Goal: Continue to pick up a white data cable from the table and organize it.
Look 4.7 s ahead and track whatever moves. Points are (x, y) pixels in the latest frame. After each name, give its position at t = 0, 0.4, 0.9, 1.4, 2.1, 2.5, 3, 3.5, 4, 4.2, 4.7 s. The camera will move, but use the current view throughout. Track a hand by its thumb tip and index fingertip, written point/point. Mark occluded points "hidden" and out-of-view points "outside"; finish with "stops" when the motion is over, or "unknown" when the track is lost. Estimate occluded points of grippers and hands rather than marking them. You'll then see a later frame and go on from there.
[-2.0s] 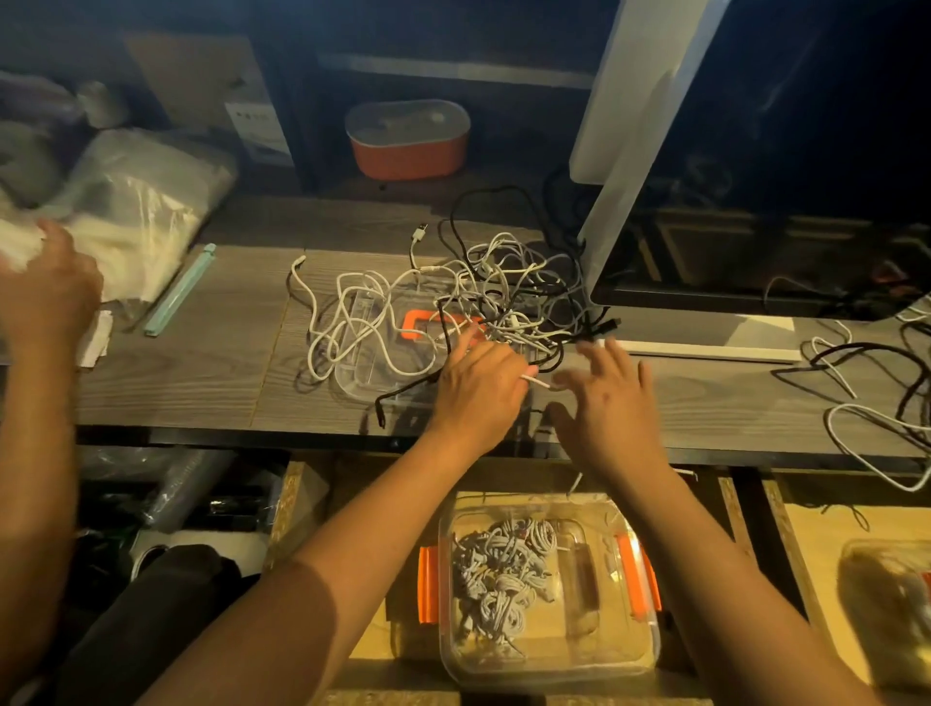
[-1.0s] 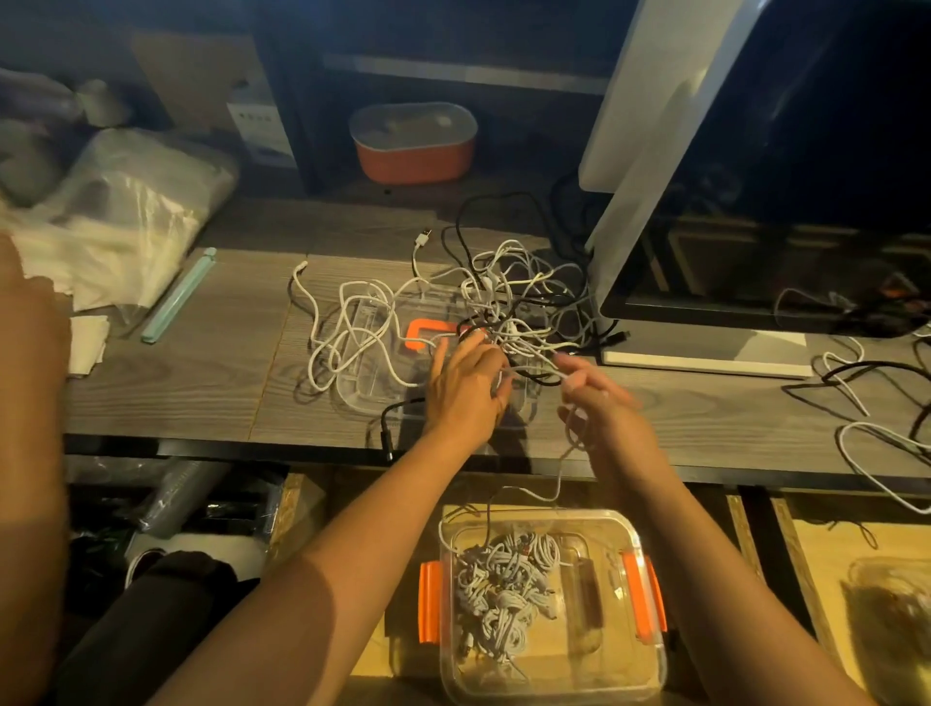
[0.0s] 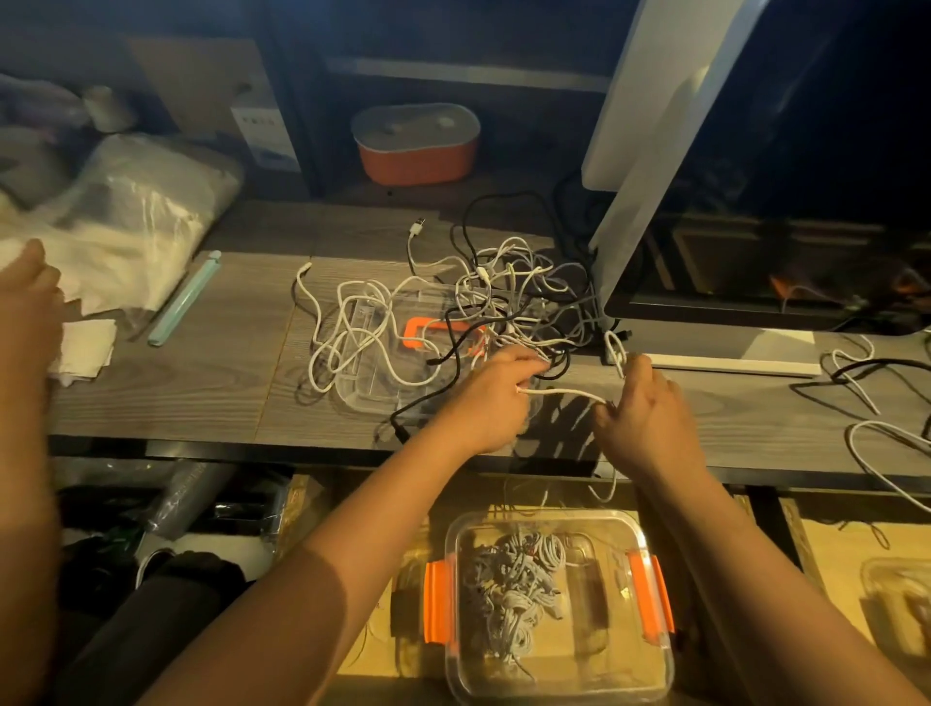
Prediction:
white data cable: (594, 397) (590, 421) (561, 443) (565, 445) (606, 446) (565, 442) (534, 452) (495, 489) (540, 445) (529, 435) (504, 480)
left hand: (519, 389)/(545, 359) (561, 376)/(592, 417) (481, 335)/(489, 389) (529, 339)/(535, 370) (573, 492)/(543, 467) (528, 484)/(514, 504) (522, 409)/(558, 404) (514, 393)/(489, 419) (524, 470)/(550, 483) (536, 456)/(561, 416) (518, 389)/(509, 399)
right hand: (594, 400)/(619, 362) (578, 413)/(570, 397) (577, 440)/(568, 386) (544, 461)/(552, 484) (623, 439)/(612, 441) (591, 410)/(583, 411) (540, 467)/(538, 501) (504, 500)/(496, 517) (561, 423)/(554, 428) (559, 427)/(559, 452) (497, 495)/(494, 501)

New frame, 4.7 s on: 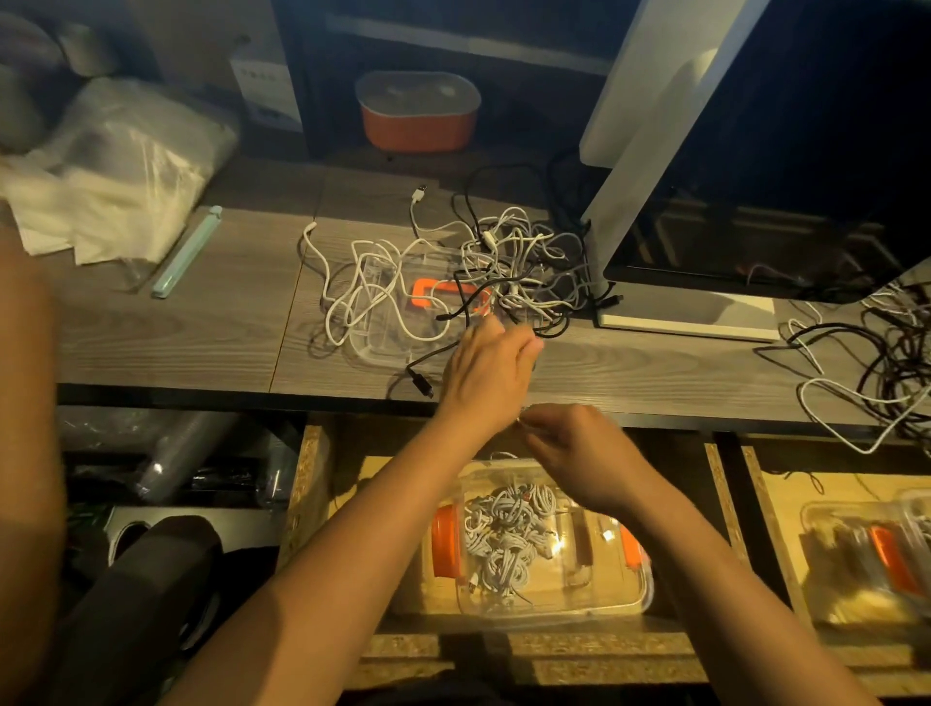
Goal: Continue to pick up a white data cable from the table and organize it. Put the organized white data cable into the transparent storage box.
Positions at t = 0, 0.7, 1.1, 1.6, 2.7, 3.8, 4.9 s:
white data cable: (519, 418) (546, 377) (517, 351) (506, 403) (521, 319) (538, 368) (528, 362)
left hand: (533, 337)/(522, 348) (503, 393)/(521, 379) (542, 325)/(566, 297) (507, 320)/(490, 331) (551, 304)/(574, 312) (521, 385)/(546, 376) (547, 407)/(554, 325)
right hand: (516, 429)/(511, 436) (573, 356)/(576, 355) (514, 385)/(508, 423) (520, 410)/(518, 418) (493, 412)/(491, 434) (584, 344)/(585, 349) (545, 359)/(530, 371)

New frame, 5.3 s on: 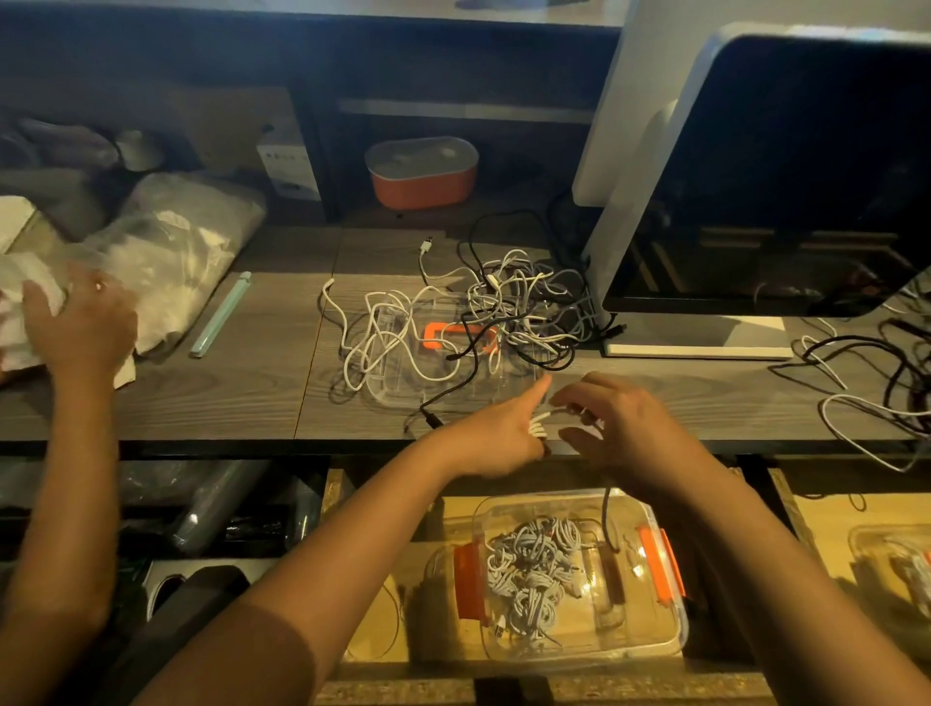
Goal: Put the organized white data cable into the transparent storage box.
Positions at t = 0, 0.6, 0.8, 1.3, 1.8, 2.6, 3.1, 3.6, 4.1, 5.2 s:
white data cable: (543, 422) (550, 395) (523, 399) (502, 378) (542, 434) (558, 410) (542, 389) (529, 411) (557, 431) (518, 397)
left hand: (543, 445)/(551, 365) (550, 430)/(588, 382) (547, 395)/(569, 389) (527, 356)/(538, 363) (558, 380)/(570, 447) (543, 352)/(551, 410) (501, 334)/(538, 384) (510, 359)/(519, 395) (522, 374)/(545, 418) (522, 409)/(552, 407)
right hand: (556, 426)/(539, 397) (555, 405)/(545, 400) (573, 386)/(565, 401) (507, 448)/(495, 449) (523, 449)/(530, 433) (566, 409)/(557, 418) (514, 450)/(505, 456) (524, 454)/(512, 459) (562, 399)/(542, 412) (556, 387)/(566, 371)

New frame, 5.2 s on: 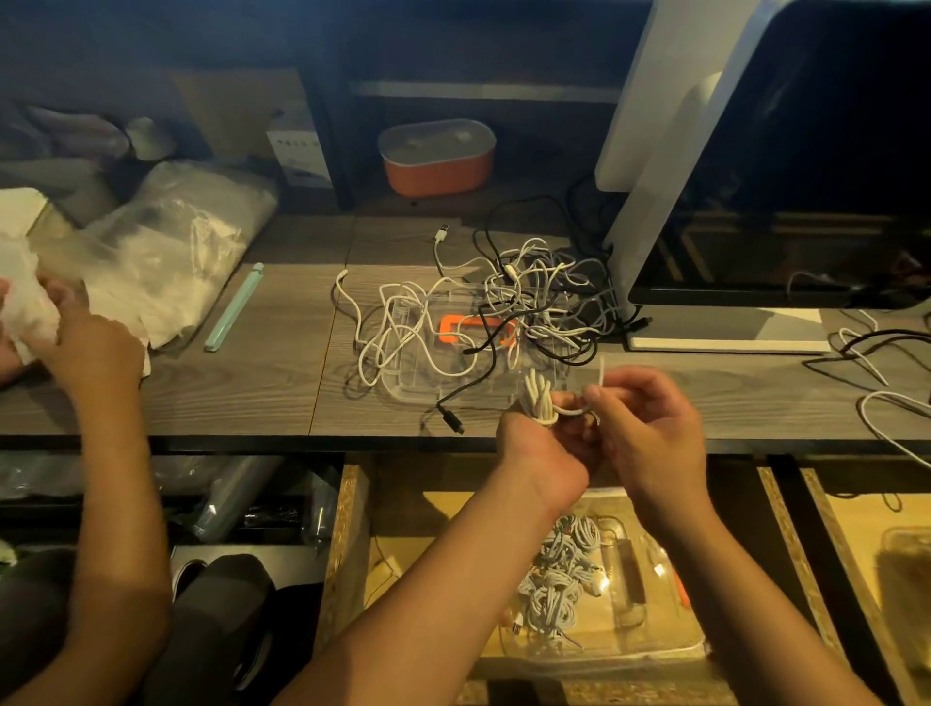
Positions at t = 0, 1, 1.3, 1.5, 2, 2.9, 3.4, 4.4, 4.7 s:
white data cable: (541, 397) (575, 424) (573, 430) (566, 431) (574, 430) (549, 410) (523, 421) (556, 534) hidden
left hand: (543, 408)/(577, 408) (549, 359)/(570, 399) (549, 360)/(580, 421) (534, 366)/(567, 417) (538, 370)/(553, 430) (520, 355)/(527, 397) (497, 370)/(511, 414) (555, 467)/(556, 451) (455, 411)/(443, 381)
right hand: (583, 389)/(594, 372) (598, 439)/(567, 417) (586, 440)/(568, 418) (587, 436)/(560, 413) (561, 442)/(558, 412) (555, 408)/(554, 407) (545, 402)/(543, 409) (618, 484)/(577, 497) (560, 449)/(547, 459)

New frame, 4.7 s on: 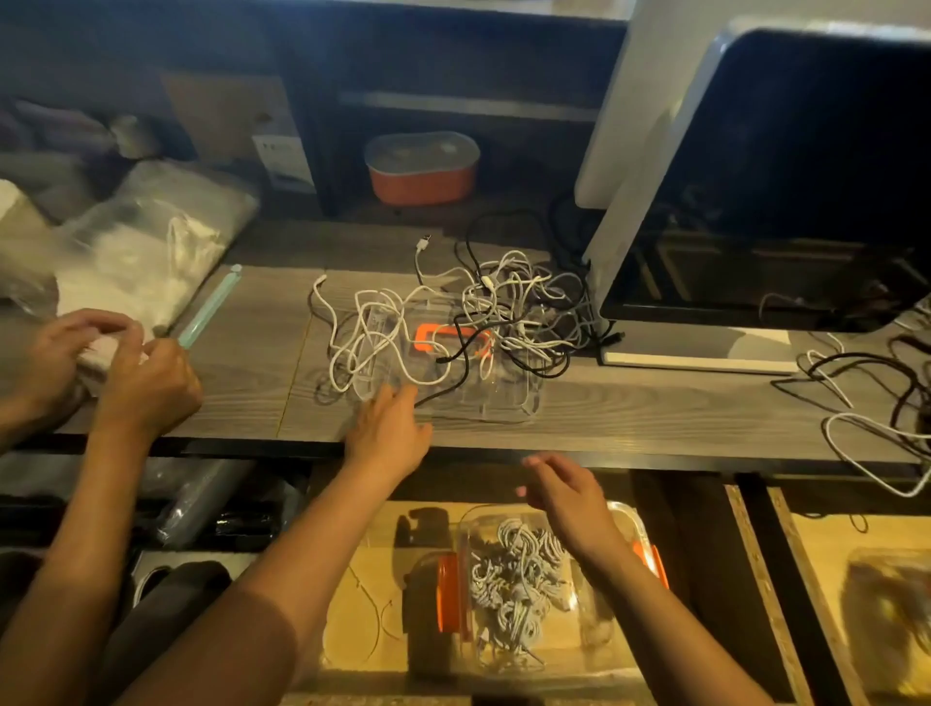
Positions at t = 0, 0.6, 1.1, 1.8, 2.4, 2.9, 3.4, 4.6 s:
black data cable: (484, 329) (513, 386) (545, 394) (532, 404) (545, 384) (557, 406) (603, 380) (613, 386)
left hand: (425, 418)/(415, 388) (528, 514)/(559, 515) (551, 404)/(567, 372) (532, 350)/(527, 334) (526, 335)/(524, 307) (541, 355)/(545, 350) (565, 391)/(549, 352) (556, 420)/(584, 355)
right hand: (526, 459)/(513, 469) (545, 403)/(518, 417) (555, 413)/(558, 437) (522, 433)/(536, 443) (527, 390)/(532, 368) (563, 350)/(536, 345) (623, 350)/(610, 341) (664, 313)/(664, 320)

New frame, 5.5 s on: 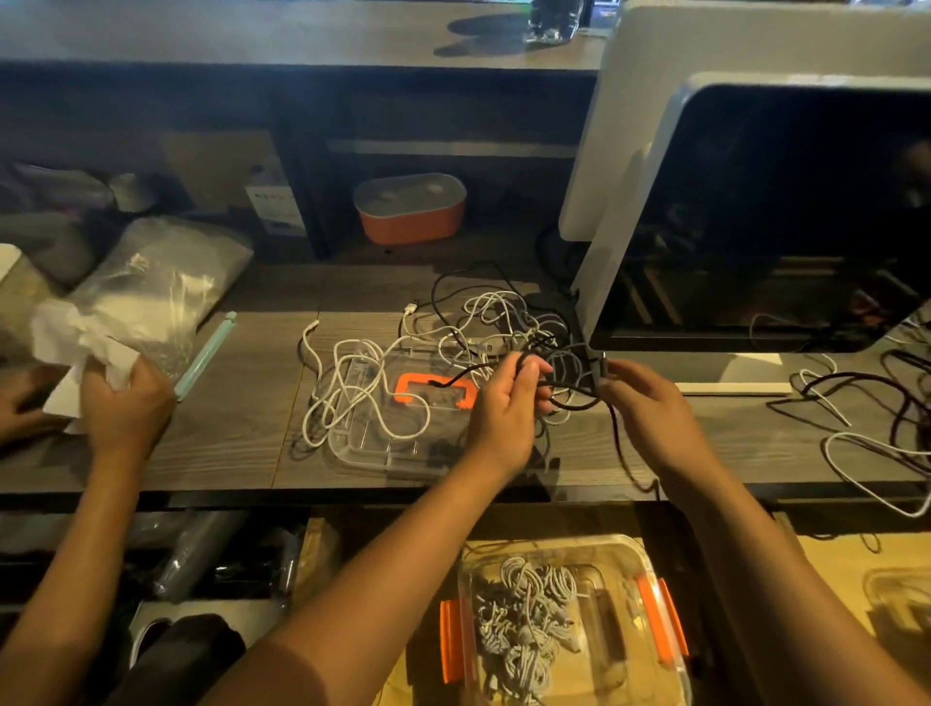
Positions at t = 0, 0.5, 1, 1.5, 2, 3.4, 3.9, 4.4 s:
black data cable: (589, 400) (602, 475) (599, 501) (607, 486) (584, 500) (612, 496) (639, 443) (586, 472)
left hand: (532, 361)/(555, 372) (562, 421)/(545, 377) (550, 430)/(560, 451) (561, 432)/(533, 474) (562, 396)/(587, 395) (563, 454)/(578, 463) (535, 420)/(552, 399) (515, 387)/(530, 390)
right hand: (594, 378)/(592, 353) (625, 373)/(619, 312) (572, 435)/(567, 416) (600, 418)/(589, 415) (577, 453)/(572, 460) (586, 479)/(578, 468) (656, 428)/(619, 408) (613, 425)/(614, 429)

